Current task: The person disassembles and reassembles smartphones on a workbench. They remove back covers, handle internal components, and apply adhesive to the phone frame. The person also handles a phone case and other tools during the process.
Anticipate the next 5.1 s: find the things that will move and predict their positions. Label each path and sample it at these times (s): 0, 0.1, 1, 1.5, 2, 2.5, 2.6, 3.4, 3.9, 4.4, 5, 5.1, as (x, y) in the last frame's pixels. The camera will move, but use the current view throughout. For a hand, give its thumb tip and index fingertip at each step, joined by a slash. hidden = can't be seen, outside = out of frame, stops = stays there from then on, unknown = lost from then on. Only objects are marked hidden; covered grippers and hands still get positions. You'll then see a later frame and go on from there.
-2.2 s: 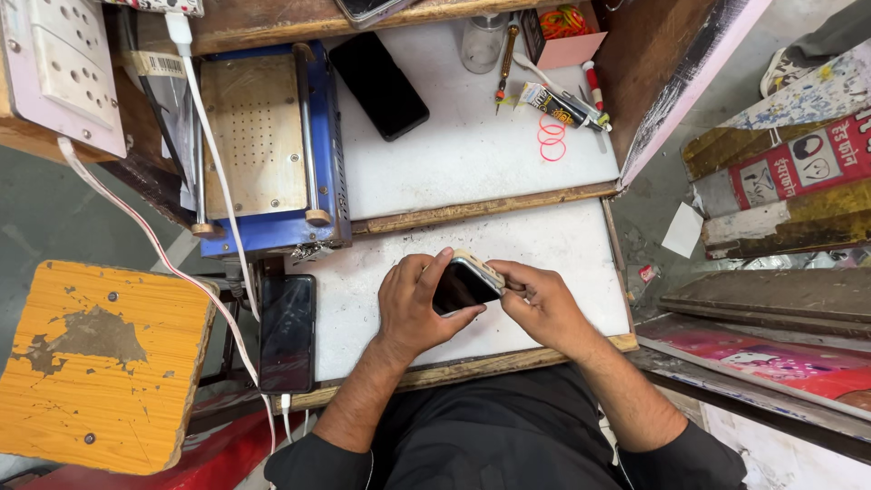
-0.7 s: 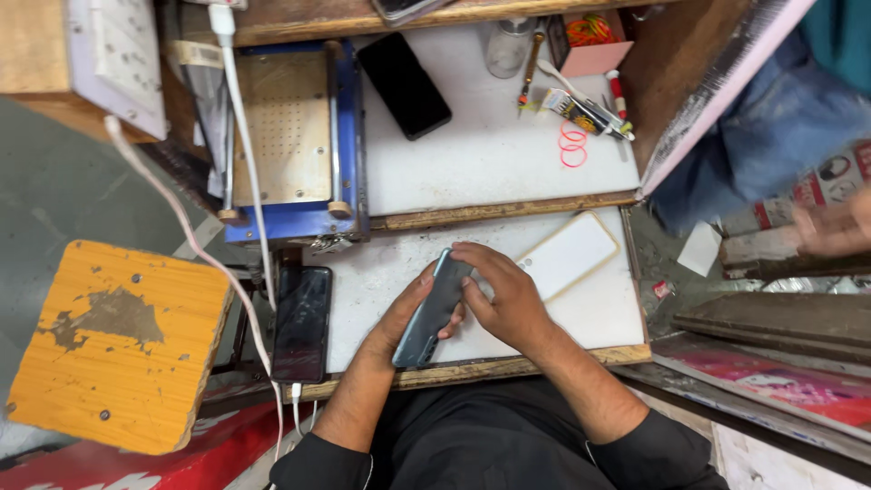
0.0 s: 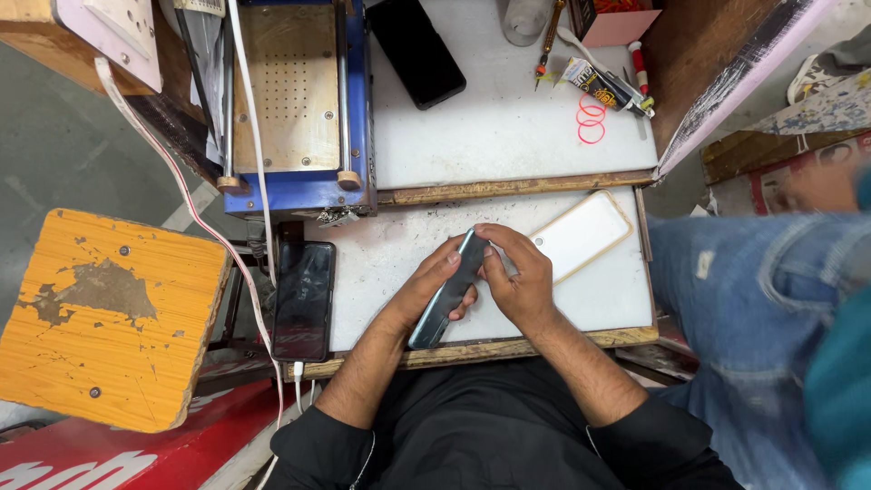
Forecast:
light blue smartphone body: (444, 291) (444, 290) (445, 285) (454, 283) (454, 285) (442, 271) (442, 271) (374, 285) (460, 281) (454, 278) stops
gray phone back cover: (452, 291) (452, 290) (466, 282) (477, 287) (488, 286) (523, 292) (532, 289) (611, 201) (529, 142) stops
left hand: (457, 252)/(480, 236) (457, 250)/(480, 235) (458, 248)/(481, 231) (452, 248)/(469, 226) (447, 248)/(465, 223) (420, 238)/(419, 208) (417, 240)/(413, 207) (363, 317)/(322, 281) (447, 307)/(404, 248) (426, 306)/(388, 259) (410, 299)/(393, 267) (411, 299)/(394, 267)
right hand: (490, 248)/(481, 229) (489, 246)/(481, 228) (492, 253)/(498, 236) (504, 271)/(509, 259) (510, 284)/(513, 277) (562, 278)/(568, 278) (573, 276)/(578, 278) (674, 203)/(670, 204) (552, 197)/(552, 188) (546, 277)/(544, 268) (484, 279)/(474, 263) (484, 277)/(475, 261)

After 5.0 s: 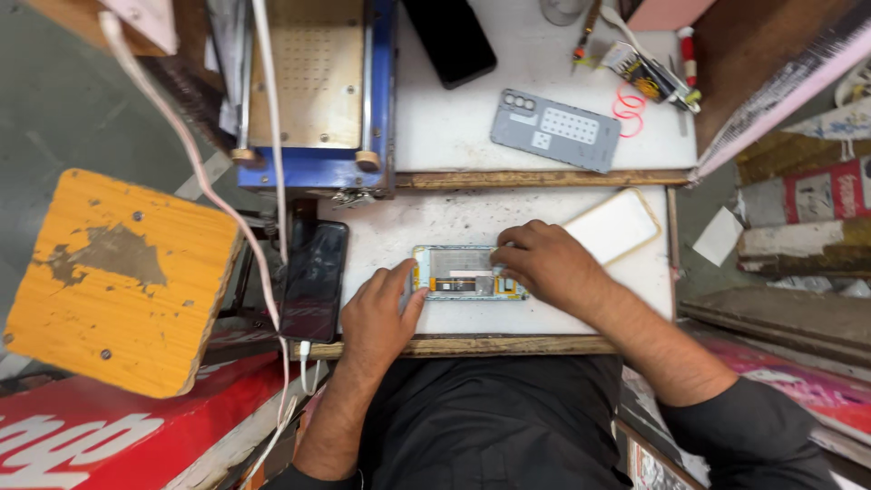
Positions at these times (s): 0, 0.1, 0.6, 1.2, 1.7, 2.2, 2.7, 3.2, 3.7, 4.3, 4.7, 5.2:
left hand: (424, 293)/(408, 260) (425, 294)/(409, 260) (426, 293)/(411, 258) (432, 290)/(412, 252) (433, 291)/(412, 255) (431, 289)/(412, 257) (493, 273)/(503, 257) (489, 270)/(495, 258) (490, 268)/(494, 259) (491, 265)/(498, 249) (454, 253)/(453, 238) (366, 226)/(356, 223)
right hand: (502, 278)/(493, 260) (503, 275)/(494, 258) (503, 277)/(493, 261) (507, 285)/(500, 264) (519, 283)/(507, 263) (517, 273)/(500, 253) (542, 293)/(541, 262) (533, 303)/(530, 284) (532, 302)/(529, 284) (531, 298)/(528, 281) (525, 304)/(525, 276) (522, 307)/(526, 272)

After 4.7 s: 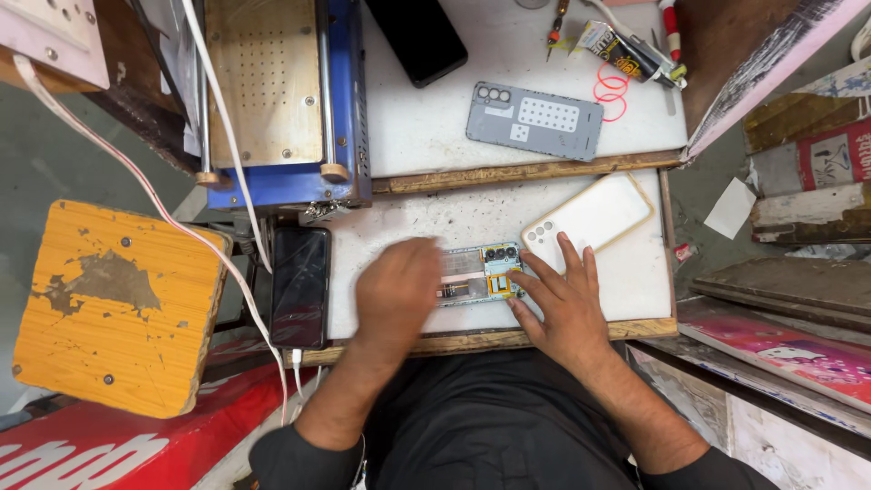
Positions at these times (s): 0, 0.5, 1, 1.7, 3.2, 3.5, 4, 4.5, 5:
light blue smartphone body: (463, 275) (463, 275) (469, 275) (463, 279) (460, 316) (472, 312) (476, 271) (485, 258) (486, 256)
small metal pry blade: hidden hidden hidden (473, 248) (476, 281) hidden hidden hidden hidden
left hand: (430, 257)/(428, 242) (336, 237)/(325, 235) (470, 253)/(479, 244) (476, 250)/(478, 245) (470, 282)/(470, 280) (488, 284)/(485, 281) (482, 271)/(483, 261) (484, 263)/(487, 252) (485, 259)/(487, 249)
right hand: (513, 302)/(511, 273) (510, 305)/(512, 269) (507, 306)/(509, 252) (507, 303)/(504, 241) (496, 341)/(488, 267) (497, 326)/(497, 263) (495, 275)/(496, 253) (497, 265)/(496, 241) (497, 261)/(496, 236)

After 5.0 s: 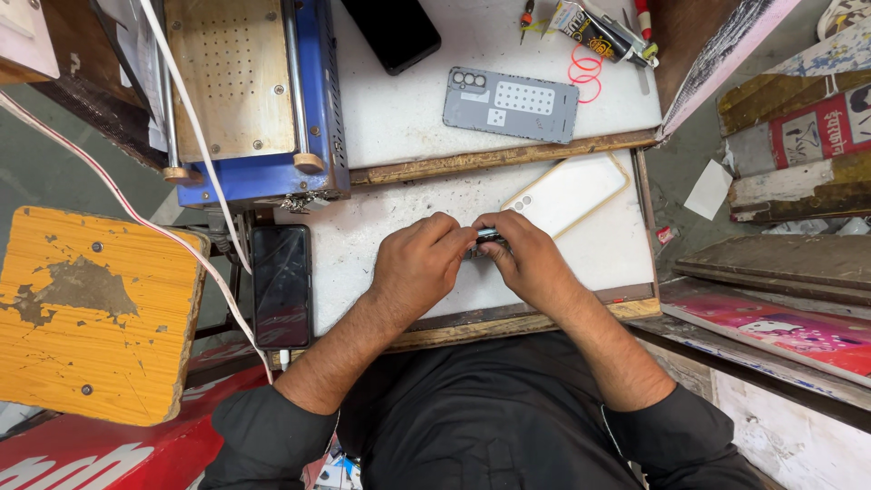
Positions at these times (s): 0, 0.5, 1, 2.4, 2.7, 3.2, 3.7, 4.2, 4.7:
light blue smartphone body: (470, 242) (465, 249) (457, 254) (459, 241) (459, 242) (458, 243) (460, 251) (465, 245) (445, 249)
left hand: (469, 245)/(470, 234) (476, 239)/(468, 239) (476, 242)/(467, 237) (481, 237)/(483, 227) (480, 239)/(484, 228) (488, 231)/(486, 226) (488, 235)/(481, 232) (475, 225)/(470, 219) (366, 269)/(363, 258)
right hand: (481, 248)/(479, 222) (482, 247)/(496, 230) (485, 247)/(495, 243) (492, 238)/(513, 221) (494, 238)/(513, 221) (494, 239)/(514, 225) (495, 241)/(508, 234) (489, 242)/(502, 229) (490, 243)/(496, 232)

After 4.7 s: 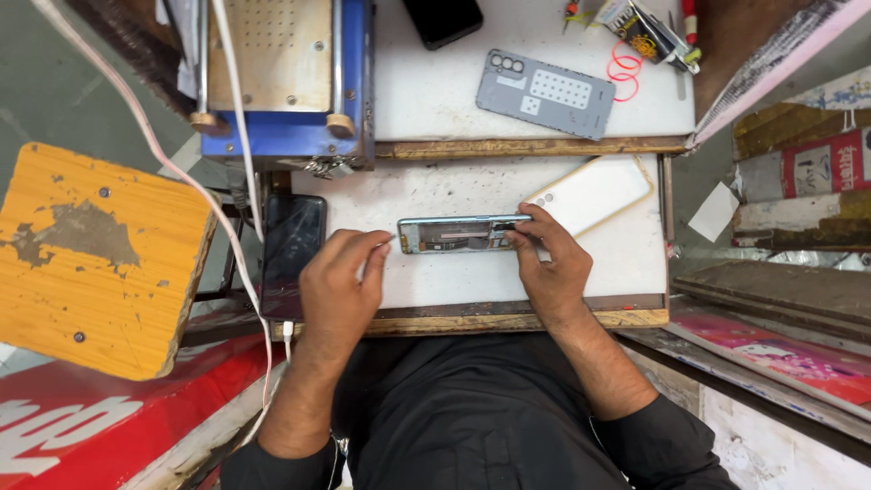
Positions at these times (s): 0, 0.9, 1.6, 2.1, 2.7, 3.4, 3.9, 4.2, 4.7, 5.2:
light blue smartphone body: (465, 234) (477, 232) (453, 241) (495, 209) (527, 214) (527, 214) (542, 217) stops
small metal pry blade: (392, 237) hidden (430, 290) (459, 272) (456, 274) (459, 274) (467, 270) (464, 270) hidden hidden
left hand: (388, 245)/(386, 233) (470, 239)/(468, 229) (425, 290)/(424, 279) (455, 280)/(452, 267) (455, 285)/(451, 272) (451, 280)/(455, 268) (459, 276)/(460, 267) (457, 278)/(457, 270) (459, 278)/(465, 266) (465, 273)/(459, 270)
right hand: (512, 233)/(520, 222) (509, 233)/(516, 216) (492, 258)/(478, 235) (493, 262)/(490, 216) (490, 267)/(510, 219) (490, 268)/(512, 222) (494, 276)/(523, 228) stops

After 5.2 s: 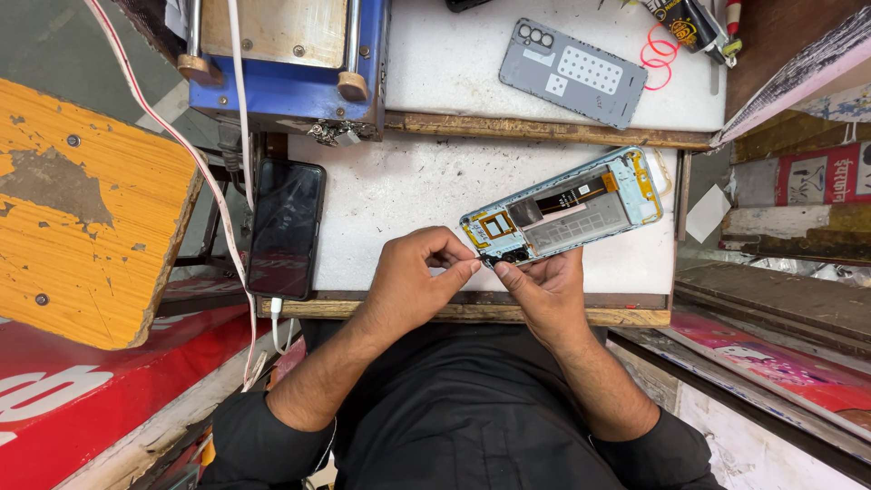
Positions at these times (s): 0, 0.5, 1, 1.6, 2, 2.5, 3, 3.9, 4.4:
light blue smartphone body: (561, 210) (561, 219) (546, 199) (503, 205) (499, 200) (488, 231) (493, 246) (494, 246) (486, 246)
small metal pry blade: hidden hidden (468, 248) (389, 218) (389, 218) (389, 218) (389, 218) (392, 221) (393, 223)
left hand: (476, 263)/(469, 258) (479, 271)/(473, 269) (455, 252)/(453, 245) (460, 267)/(447, 241) (472, 266)/(455, 239) (429, 264)/(427, 238) (424, 261)/(429, 240) (422, 258)/(429, 243) (394, 242)/(395, 228)
right hand: (503, 266)/(540, 219) (501, 266)/(535, 227) (517, 251)/(531, 207) (500, 266)/(490, 236) (493, 256)/(489, 225) (464, 270)/(465, 255) (455, 276)/(465, 249) (458, 275)/(463, 249) (468, 274)/(458, 242)

